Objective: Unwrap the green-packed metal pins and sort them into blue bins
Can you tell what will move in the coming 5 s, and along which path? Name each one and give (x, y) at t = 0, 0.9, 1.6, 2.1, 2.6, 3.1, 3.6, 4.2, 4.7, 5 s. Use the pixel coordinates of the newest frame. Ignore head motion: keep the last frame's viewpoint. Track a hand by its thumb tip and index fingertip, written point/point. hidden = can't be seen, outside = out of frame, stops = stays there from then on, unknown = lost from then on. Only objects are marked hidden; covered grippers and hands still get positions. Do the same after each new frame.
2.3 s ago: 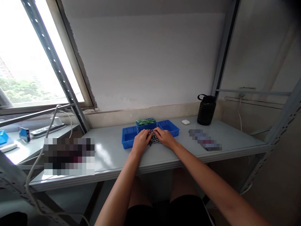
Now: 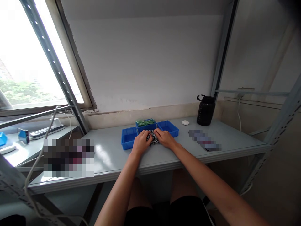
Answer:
left hand: (151, 136)/(152, 135) (151, 135)/(151, 134) (151, 135)/(152, 134) (150, 136)/(150, 133) (151, 136)/(151, 134) (152, 135)/(152, 133) (151, 135)/(151, 133) (150, 135)/(151, 134) (150, 134)/(151, 133) (138, 130)/(138, 130)

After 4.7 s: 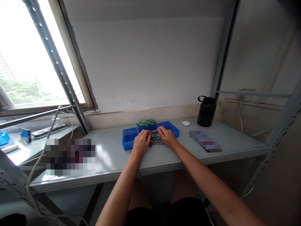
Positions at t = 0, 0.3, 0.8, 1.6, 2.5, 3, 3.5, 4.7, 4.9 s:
left hand: (150, 134)/(151, 134) (139, 130)/(139, 130) (150, 146)/(151, 146) (150, 149)/(152, 148) (151, 149)/(153, 148) (153, 152)/(154, 148) (153, 152)/(155, 150) (152, 148)/(154, 152) (152, 149)/(154, 152)
right hand: (159, 131)/(157, 131) (157, 132)/(156, 133) (151, 144)/(151, 144) (162, 147)/(161, 149) (164, 148)/(162, 147) (162, 149)/(159, 149) (162, 150)/(159, 150) stops

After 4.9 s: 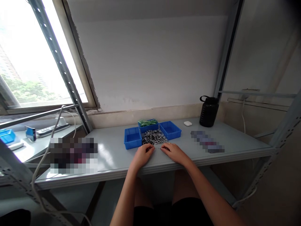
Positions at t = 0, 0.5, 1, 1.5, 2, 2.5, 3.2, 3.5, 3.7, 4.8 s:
left hand: (154, 148)/(156, 151) (154, 149)/(156, 151) (155, 150)/(157, 151) (156, 151)/(158, 152) (154, 151)/(156, 153) (152, 151)/(150, 153) (158, 150)/(160, 152) (161, 150)/(161, 151) (160, 149)/(160, 150) (159, 147)/(161, 147)

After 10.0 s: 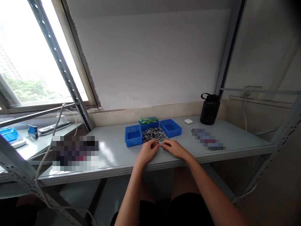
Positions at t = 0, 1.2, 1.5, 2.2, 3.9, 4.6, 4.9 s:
thin metal pin: (160, 144) (160, 145) (160, 144) (160, 144) hidden (157, 139) (156, 131)
left hand: (158, 145)/(160, 145) (159, 145)/(160, 145) (158, 145)/(160, 145) (160, 144)/(161, 145) (157, 137)/(156, 139) (157, 139)/(153, 144) (157, 133)/(154, 139)

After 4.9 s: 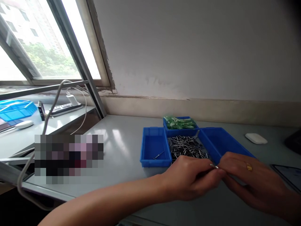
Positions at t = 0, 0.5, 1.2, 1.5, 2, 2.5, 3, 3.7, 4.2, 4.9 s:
thin metal pin: (214, 166) (213, 175) (219, 177) (215, 176) (212, 174) (210, 167) (211, 171) (208, 168) (213, 169) (218, 175)
left hand: (222, 179)/(207, 187) (216, 182)/(214, 177) (218, 184)/(218, 178) (215, 184)/(218, 179) (210, 181)/(211, 177) (214, 177)/(216, 168) (217, 178)/(217, 169) (209, 176)/(209, 173) (211, 176)/(210, 173) (221, 184)/(220, 176)
right hand: (222, 175)/(221, 183) (221, 183)/(217, 186) (216, 184)/(218, 191) (220, 184)/(218, 185) (219, 179)/(210, 171) (220, 174)/(210, 171) (221, 175)/(210, 169) (223, 172)/(214, 163) (225, 175)/(214, 168) (219, 180)/(221, 189)

